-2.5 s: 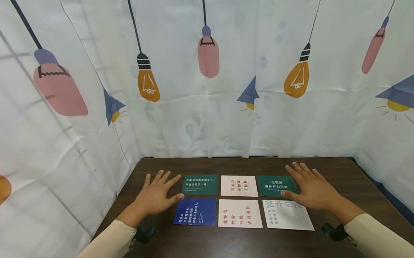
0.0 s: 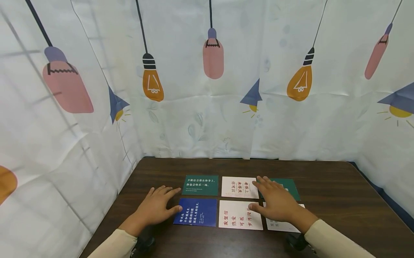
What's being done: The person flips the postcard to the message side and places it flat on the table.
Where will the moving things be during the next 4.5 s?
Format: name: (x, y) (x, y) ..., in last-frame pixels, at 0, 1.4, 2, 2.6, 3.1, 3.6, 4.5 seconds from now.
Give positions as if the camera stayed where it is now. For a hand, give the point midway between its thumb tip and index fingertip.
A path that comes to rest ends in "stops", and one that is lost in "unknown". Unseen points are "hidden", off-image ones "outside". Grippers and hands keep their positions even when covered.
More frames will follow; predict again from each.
right hand: (246, 196) (229, 204) (223, 206) (217, 208) (211, 210) (208, 210) (207, 212)

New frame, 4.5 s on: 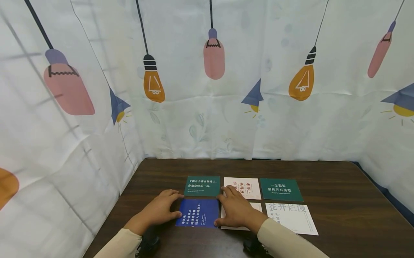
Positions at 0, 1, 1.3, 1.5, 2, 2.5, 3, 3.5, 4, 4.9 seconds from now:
blue postcard with white back: (197, 214) (198, 212) (198, 212) (197, 212) (198, 212) (198, 208) (197, 206) (197, 204) (197, 205) (197, 208)

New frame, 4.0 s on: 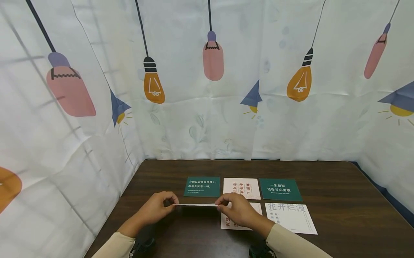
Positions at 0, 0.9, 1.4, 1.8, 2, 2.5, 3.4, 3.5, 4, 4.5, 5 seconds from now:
blue postcard with white back: (197, 205) (196, 208) (196, 213) stops
left hand: (169, 208) (173, 209) (173, 215) (174, 216) (174, 217) (174, 218) (175, 216) (176, 217) (184, 215) (191, 213) (197, 213)
right hand: (210, 209) (207, 212) (207, 218) (207, 218) (207, 218) (207, 218) (207, 216) (209, 214) (218, 210) (228, 209) (234, 210)

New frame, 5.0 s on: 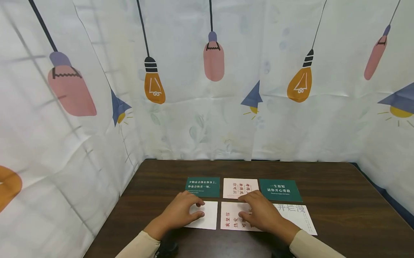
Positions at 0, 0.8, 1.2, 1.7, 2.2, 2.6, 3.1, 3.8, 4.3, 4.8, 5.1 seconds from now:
pale pink postcard with red text: (242, 216) (242, 216) (242, 216) (242, 216) (242, 216) (242, 216) (242, 217) (243, 215) (244, 213) (244, 209) (244, 208)
left hand: (197, 213) (206, 213) (211, 212) (215, 212) (217, 212) (217, 212) (218, 212) (218, 210) (219, 207) (218, 207) (216, 210)
right hand: (234, 210) (243, 211) (246, 212) (251, 213) (253, 215) (253, 215) (252, 216) (253, 214) (256, 211) (258, 206) (257, 212)

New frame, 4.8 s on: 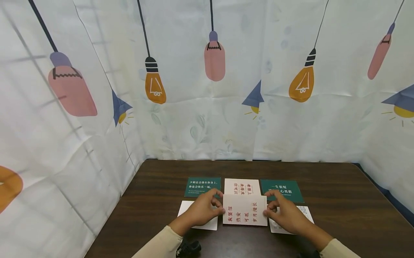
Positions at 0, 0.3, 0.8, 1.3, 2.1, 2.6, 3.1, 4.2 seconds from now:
left hand: (219, 207) (217, 210) (216, 210) (216, 211) (216, 213) (217, 212) (219, 215) (218, 219)
right hand: (259, 207) (258, 213) (258, 213) (260, 214) (260, 215) (260, 215) (258, 218) (256, 223)

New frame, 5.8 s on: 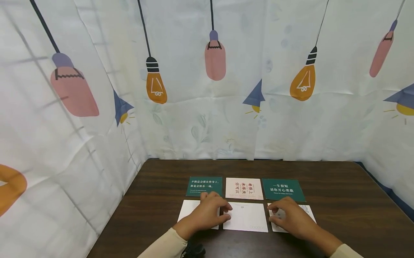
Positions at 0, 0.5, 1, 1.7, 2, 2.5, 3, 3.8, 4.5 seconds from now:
left hand: (225, 217) (232, 217) (239, 217) (249, 217) (253, 218) (259, 219) (265, 218) (268, 216) (268, 216)
right hand: (264, 217) (270, 216) (275, 217) (281, 218) (283, 218) (287, 219) (291, 219) (301, 218) (303, 217)

